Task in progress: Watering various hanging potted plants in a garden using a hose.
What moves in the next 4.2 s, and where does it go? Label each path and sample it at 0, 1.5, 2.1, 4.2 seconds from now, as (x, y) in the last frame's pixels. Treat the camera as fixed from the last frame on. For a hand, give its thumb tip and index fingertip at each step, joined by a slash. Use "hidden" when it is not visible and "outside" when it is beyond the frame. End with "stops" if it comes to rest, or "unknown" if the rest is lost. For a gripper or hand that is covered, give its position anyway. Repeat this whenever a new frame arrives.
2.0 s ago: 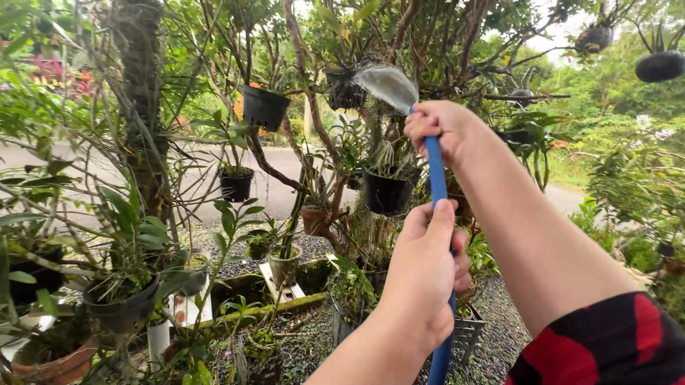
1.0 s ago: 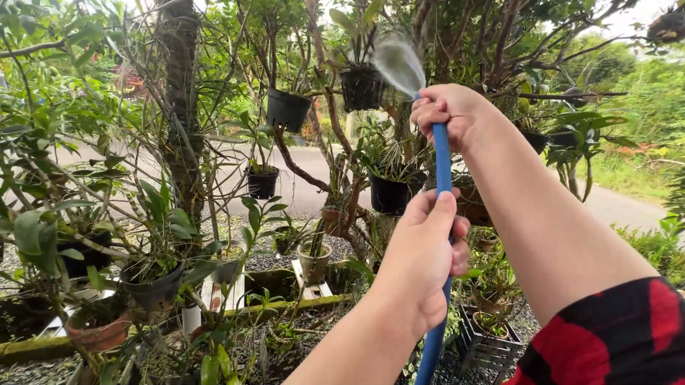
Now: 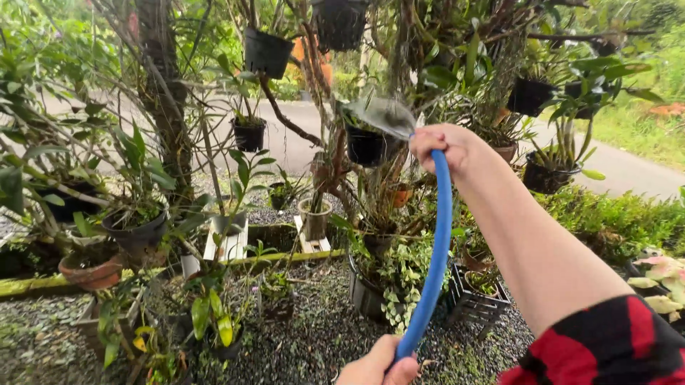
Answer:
blue garden hose: (440, 251) (223, 277) (184, 231) (192, 177)
left hand: (417, 348)/(413, 357) (160, 275)/(158, 287) (118, 252)/(126, 262) (136, 186)/(144, 196)
right hand: (418, 132)/(410, 133) (318, 239)/(317, 234) (270, 177)/(269, 174) (266, 133)/(259, 134)

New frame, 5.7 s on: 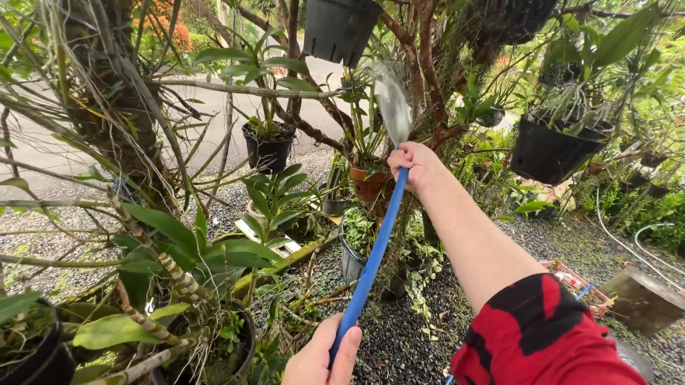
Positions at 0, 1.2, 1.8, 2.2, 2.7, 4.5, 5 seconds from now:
blue garden hose: (376, 257) (430, 203) (426, 193) (428, 246) (406, 264) (430, 347) (474, 358)
left hand: (358, 328)/(358, 325) (421, 327)/(410, 305) (418, 331)/(411, 305) (453, 384)/(430, 358) (433, 381)/(420, 368) unknown
right hand: (400, 146)/(400, 148) (422, 40)/(413, 37) (409, 8)/(412, 10) (363, 91)/(348, 81) (338, 153)/(339, 155) (402, 281)/(407, 282) (420, 284)/(428, 290)

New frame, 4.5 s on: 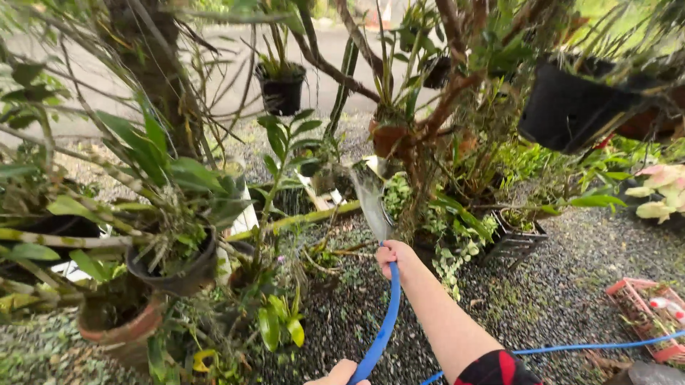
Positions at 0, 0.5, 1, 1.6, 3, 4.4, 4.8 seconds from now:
blue garden hose: (391, 315) (415, 336) (404, 340) (395, 334) (406, 291) (420, 292) (421, 290)
right hand: (382, 244)/(387, 247) (404, 253)/(408, 260) (408, 254)/(406, 256) (404, 254)/(402, 255) (403, 245)/(409, 247) (409, 246)/(416, 250) (410, 245)/(417, 249)

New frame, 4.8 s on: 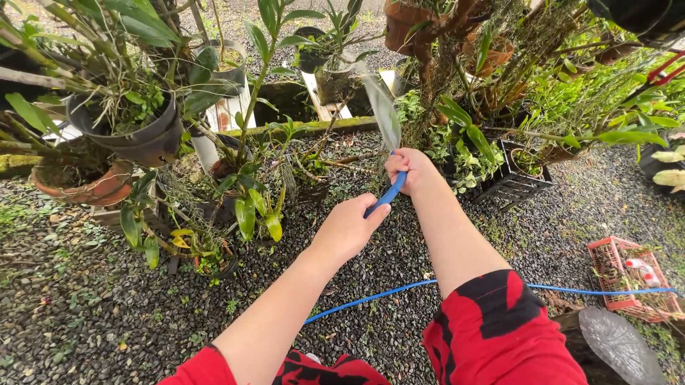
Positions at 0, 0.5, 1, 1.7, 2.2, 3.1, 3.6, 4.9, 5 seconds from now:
blue garden hose: (391, 194) (388, 193) (336, 179) (254, 152) (245, 142) (269, 135) (271, 127) stops
left hand: (383, 206)/(379, 225) (381, 205)/(376, 224) (336, 199)/(331, 219) (238, 166)/(238, 189) (227, 153)/(227, 173) (255, 145)/(269, 160) (254, 134)/(267, 151) stops
right hand: (394, 151)/(401, 156) (391, 152)/(397, 157) (317, 125)/(325, 133) (260, 111)/(256, 111) (253, 102)/(248, 103) (267, 95)/(271, 97) (269, 89)/(274, 92) stops

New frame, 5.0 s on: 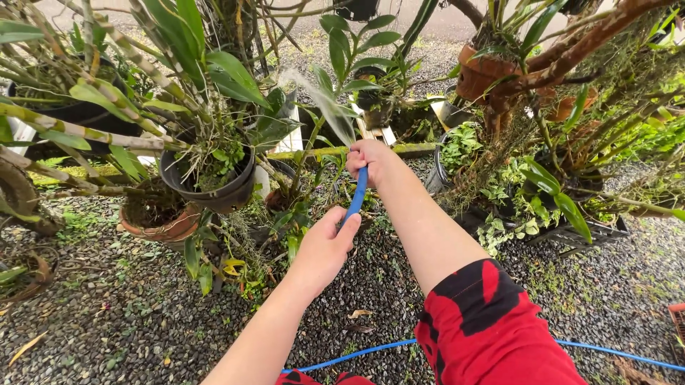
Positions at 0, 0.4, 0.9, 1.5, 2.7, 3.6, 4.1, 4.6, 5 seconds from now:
blue garden hose: (359, 194) (352, 192) (350, 184) (343, 177) (337, 170) (327, 177) (336, 180) (343, 194) (380, 265)
left hand: (352, 217)/(360, 231) (344, 215)/(352, 229) (342, 209)/(352, 221) (339, 197)/(339, 215) (331, 188)/(332, 205) (320, 197)/(326, 211) (329, 202)/(332, 218) (337, 218)/(335, 237) (371, 292)/(359, 314)
right hand: (351, 148)/(357, 152) (346, 146)/(351, 151) (346, 137)/(350, 142) (337, 129)/(337, 134) (338, 128)/(331, 130) (324, 129)/(324, 134) (331, 130)/(332, 135) (338, 142)/(335, 145) (391, 201)/(392, 206)

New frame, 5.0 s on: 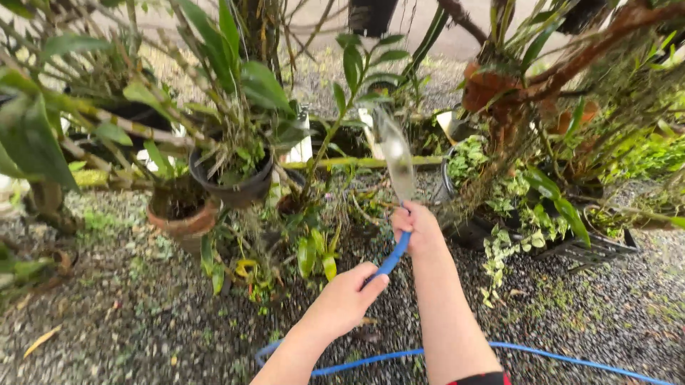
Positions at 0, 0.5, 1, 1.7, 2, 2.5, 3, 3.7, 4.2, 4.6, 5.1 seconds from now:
blue garden hose: (393, 257) (400, 322) (382, 342) outside outside hidden hidden hidden hidden hidden hidden
left hand: (385, 276)/(374, 294) (398, 340)/(389, 357) (368, 372)/outside outside outside unknown
right hand: (403, 201)/(403, 206) (402, 280)/(405, 283) (392, 292)/(394, 297) (316, 305)/(310, 326) (265, 291)/(262, 301) unknown

